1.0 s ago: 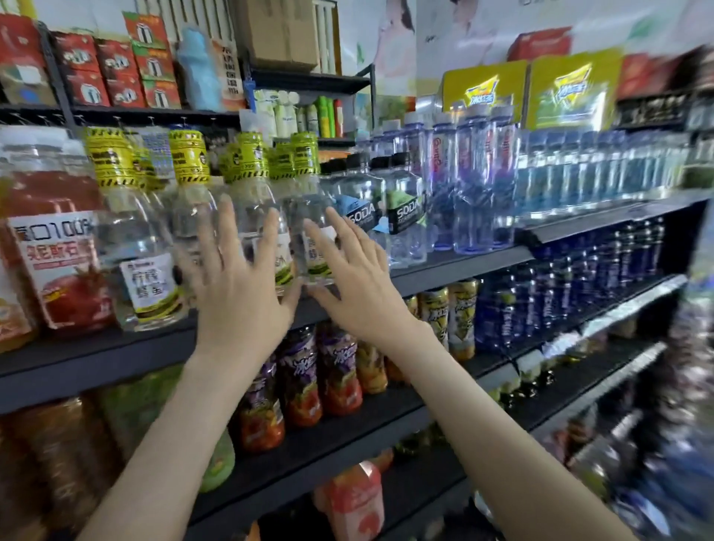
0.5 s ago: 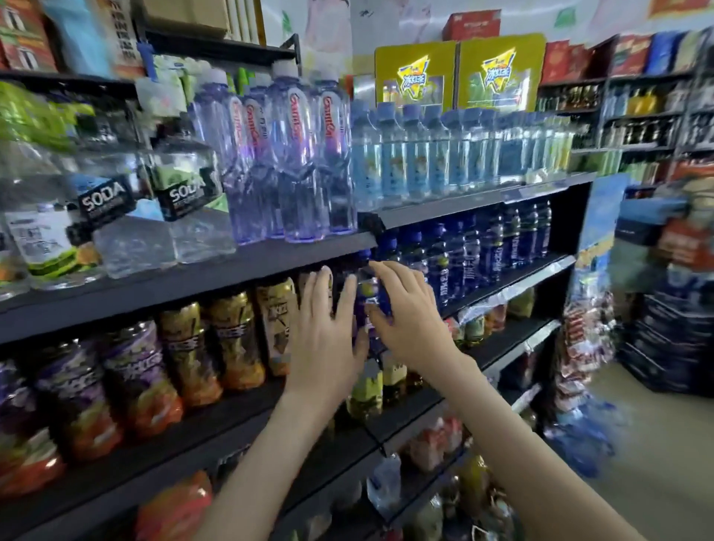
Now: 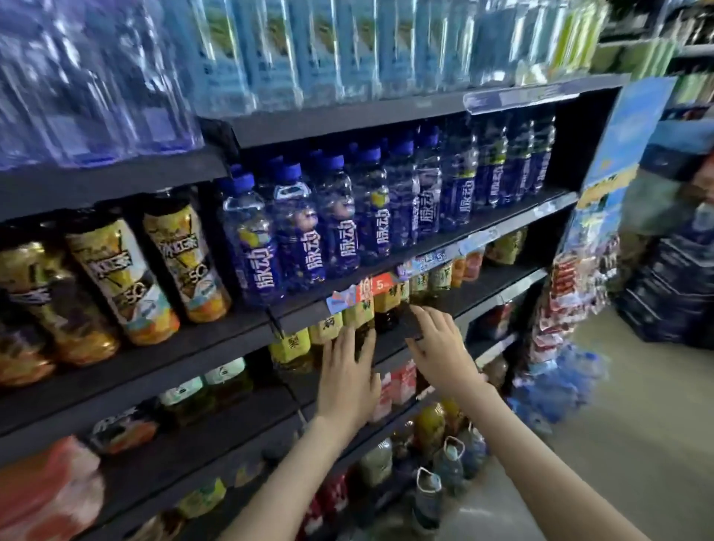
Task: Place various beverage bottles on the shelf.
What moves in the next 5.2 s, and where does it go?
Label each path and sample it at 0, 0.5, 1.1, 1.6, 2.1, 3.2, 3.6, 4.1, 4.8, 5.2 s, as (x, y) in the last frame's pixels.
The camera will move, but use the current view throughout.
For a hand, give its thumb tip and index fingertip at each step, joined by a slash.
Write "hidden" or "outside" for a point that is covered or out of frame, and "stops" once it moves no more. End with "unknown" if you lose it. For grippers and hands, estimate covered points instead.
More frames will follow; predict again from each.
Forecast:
left hand: (374, 388)/(365, 338) (344, 349)/(317, 319) (389, 317)/(394, 294) (416, 300)/(430, 270) (466, 297)/(471, 265) (516, 255)/(491, 242) (507, 252)/(484, 245) (513, 282)/(496, 270) (382, 401)/(356, 397) (207, 515)/(179, 510)
right hand: (409, 336)/(414, 302) (388, 325)/(410, 291) (387, 315)/(401, 291) (435, 289)/(440, 272) (486, 289)/(490, 272) (518, 254)/(526, 242) (507, 247)/(511, 237) (518, 278)/(514, 266) (397, 376)/(378, 354) (239, 475)/(220, 446)

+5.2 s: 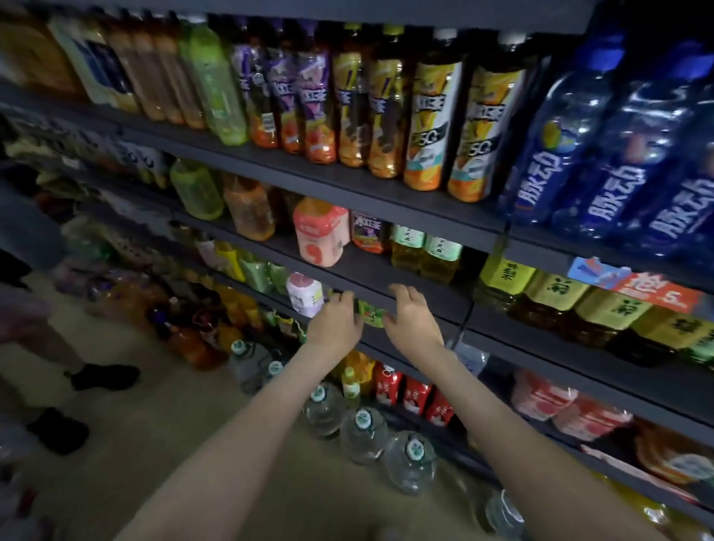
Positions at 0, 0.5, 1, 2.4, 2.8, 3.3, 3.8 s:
white sparkling water bottle with dark and yellow base: hidden hidden (103, 149) (144, 160) (148, 165) stops
white sparkling water bottle with yellow fruit label: hidden hidden (124, 155) (159, 166) (149, 162) (157, 166) (157, 166)
left hand: (358, 312)/(350, 295) (255, 258)/(250, 243) (159, 211)/(162, 198) (150, 176)/(149, 171) (121, 164)/(113, 157) (129, 166)/(119, 161) (131, 166)/(118, 159)
right hand: (387, 312)/(393, 286) (272, 255)/(275, 236) (183, 211)/(195, 197) (158, 181)/(180, 177) (142, 183)/(153, 179) (140, 182)/(155, 176) (144, 174)/(157, 176)

